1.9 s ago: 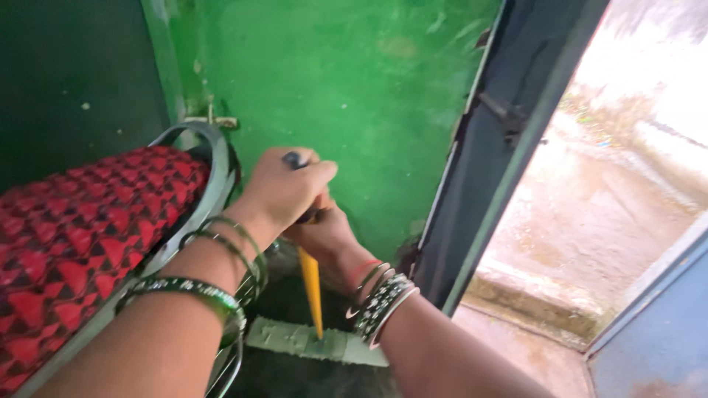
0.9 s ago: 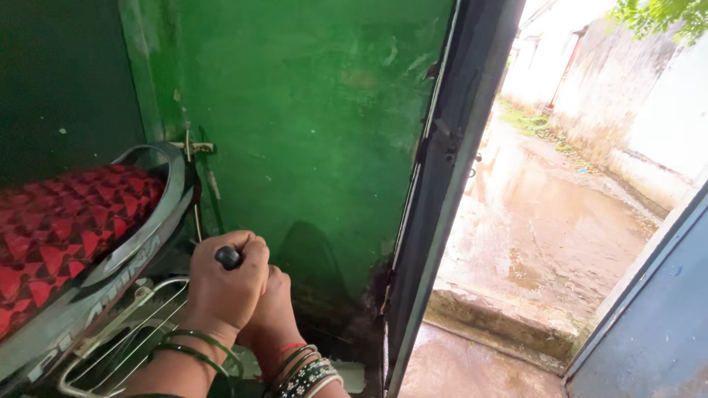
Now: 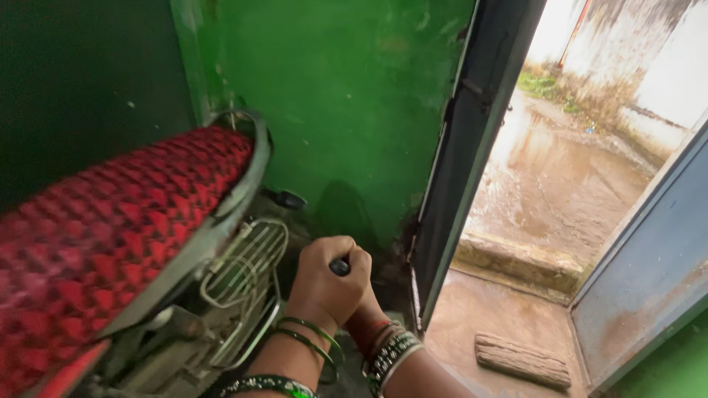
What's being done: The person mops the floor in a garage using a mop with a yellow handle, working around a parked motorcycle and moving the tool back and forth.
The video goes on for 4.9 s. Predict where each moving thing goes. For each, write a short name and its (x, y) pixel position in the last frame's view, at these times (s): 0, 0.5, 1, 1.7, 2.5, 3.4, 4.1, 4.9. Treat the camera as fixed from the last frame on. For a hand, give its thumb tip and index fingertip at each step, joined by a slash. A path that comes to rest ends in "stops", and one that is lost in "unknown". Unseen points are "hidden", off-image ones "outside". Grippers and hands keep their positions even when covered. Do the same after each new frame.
flat mop with yellow handle: (343, 310) outside (322, 364) (339, 331) outside outside outside hidden
left hand: (361, 250)/(354, 264) (350, 261)/(344, 299) (383, 171)/(361, 209) (392, 251)/(385, 262) (331, 329)/(318, 369) outside outside unknown
right hand: (351, 252)/(331, 254) (337, 272)/(325, 277) (308, 240)/(321, 246) (364, 250)/(351, 246) (297, 321)/(306, 303) outside outside/(348, 386) outside

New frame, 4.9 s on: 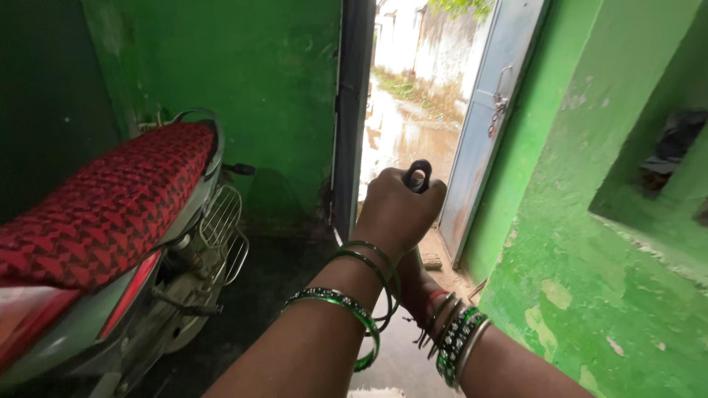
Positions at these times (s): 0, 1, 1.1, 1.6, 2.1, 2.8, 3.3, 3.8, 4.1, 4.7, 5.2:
flat mop with yellow handle: (389, 293) (402, 246) (408, 243) (397, 266) (411, 313) (403, 352) (412, 374) outside outside outside outside
left hand: (438, 182)/(416, 200) (442, 220)/(428, 210) (446, 207)/(431, 196) (433, 225)/(422, 225) (480, 275)/(460, 262) (471, 257)/(448, 259) (480, 253)/(463, 269) (520, 339)/(491, 341) outside outside outside
right hand: (383, 217)/(364, 211) (420, 231)/(401, 227) (412, 224)/(395, 221) (390, 241)/(382, 241) (423, 277)/(403, 271) (406, 259)/(389, 255) (403, 265)/(389, 261) (418, 310)/(398, 306) (416, 397)/(400, 380) outside outside

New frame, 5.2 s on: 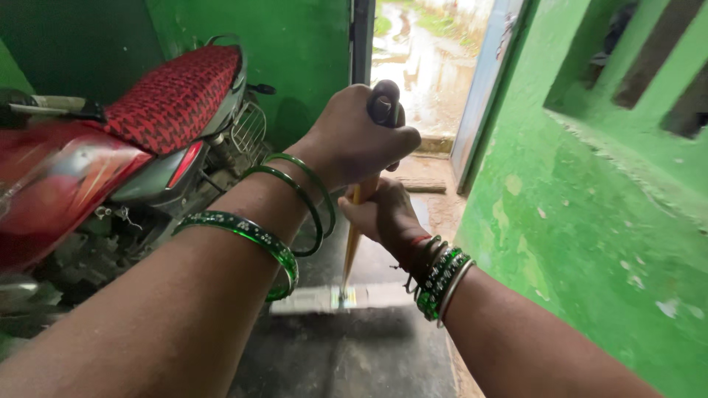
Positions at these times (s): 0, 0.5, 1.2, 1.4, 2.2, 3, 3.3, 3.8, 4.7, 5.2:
flat mop with yellow handle: (357, 216) (330, 198) (324, 200) (321, 203) (357, 224) (381, 182) (386, 166) (393, 152) (324, 135) (282, 77)
left hand: (411, 138)/(393, 143) (358, 177)/(347, 173) (347, 184)/(340, 180) (343, 174)/(337, 168) (398, 142)/(369, 135) (430, 61)/(424, 70) (446, 55)/(438, 65) (460, 51)/(448, 64) (354, 25)/(343, 29) (297, 22)/(287, 27)
right hand: (342, 202)/(351, 197) (329, 175)/(322, 175) (316, 205)/(321, 199) (308, 201)/(314, 191) (339, 184)/(341, 176) (365, 121)/(366, 122) (377, 112)/(380, 111) (391, 109)/(393, 118) (321, 96)/(320, 101) (265, 77)/(270, 85)

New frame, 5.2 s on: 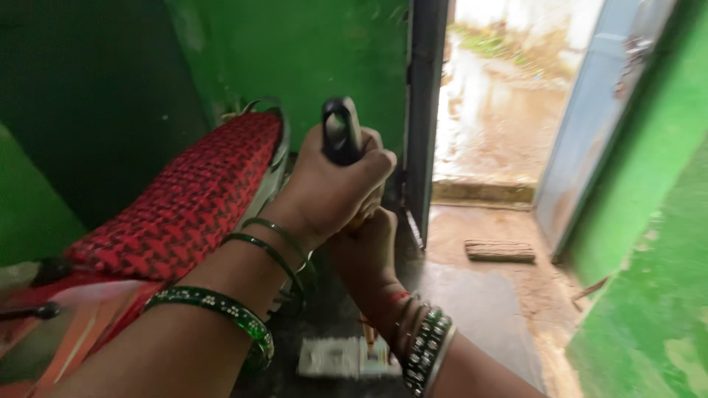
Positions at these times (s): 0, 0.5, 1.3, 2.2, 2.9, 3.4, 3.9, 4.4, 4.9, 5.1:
flat mop with yellow handle: (356, 232) (260, 273) (347, 255) (270, 279) (304, 286) (328, 331) outside outside outside outside
left hand: (391, 158)/(373, 170) (289, 232)/(272, 245) (398, 196)/(384, 204) (298, 262)/(291, 262) (329, 248)/(324, 249) (340, 267)/(339, 269) (343, 334)/(343, 338) outside outside outside
right hand: (325, 214)/(333, 226) (231, 253)/(238, 236) (367, 205)/(356, 198) (267, 267)/(259, 259) (291, 270)/(281, 260) (306, 284)/(303, 274) (311, 322)/(312, 319) outside/(272, 378) outside outside

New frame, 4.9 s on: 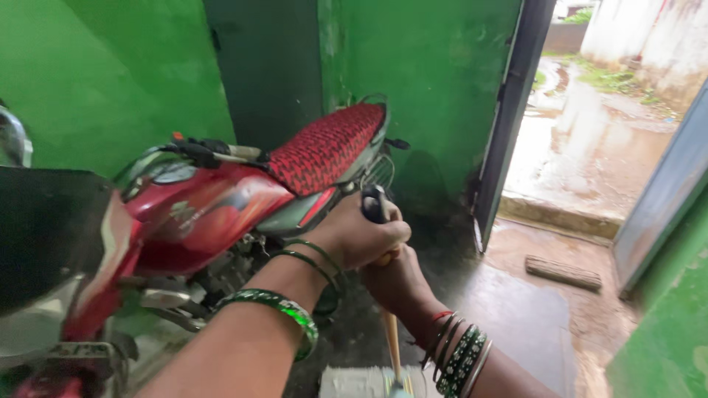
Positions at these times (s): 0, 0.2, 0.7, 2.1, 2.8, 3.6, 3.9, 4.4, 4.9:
flat mop with yellow handle: (388, 310) (389, 316) (382, 316) (123, 341) (164, 367) (195, 340) (198, 323) (176, 315) (187, 316)
left hand: (403, 236)/(400, 243) (392, 234)/(388, 251) (403, 268)/(397, 280) (131, 255)/(121, 270) (192, 258)/(178, 271) (222, 303)/(205, 307) (216, 264)/(210, 272) (195, 237)/(191, 228) (196, 262)/(201, 255)
right hand: (359, 259)/(362, 244) (352, 272)/(355, 260) (372, 344)/(383, 328) (92, 304)/(105, 282) (143, 318)/(155, 276) (198, 312)/(205, 287) (208, 292)/(203, 273) (164, 271)/(166, 259) (182, 280)/(188, 268)

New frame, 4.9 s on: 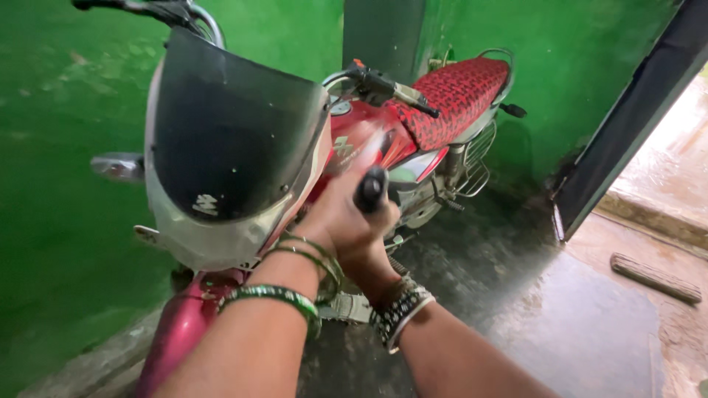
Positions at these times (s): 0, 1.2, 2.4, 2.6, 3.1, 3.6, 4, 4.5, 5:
flat mop with yellow handle: (348, 254) outside outside outside outside outside outside hidden outside
left hand: (388, 202)/(384, 195) outside outside outside outside outside outside unknown
right hand: (331, 218)/(333, 206) (655, 335)/(667, 323) outside/(685, 274) (704, 295)/(684, 281) (680, 319)/(660, 301) outside/(624, 373) outside outside outside/(360, 387)

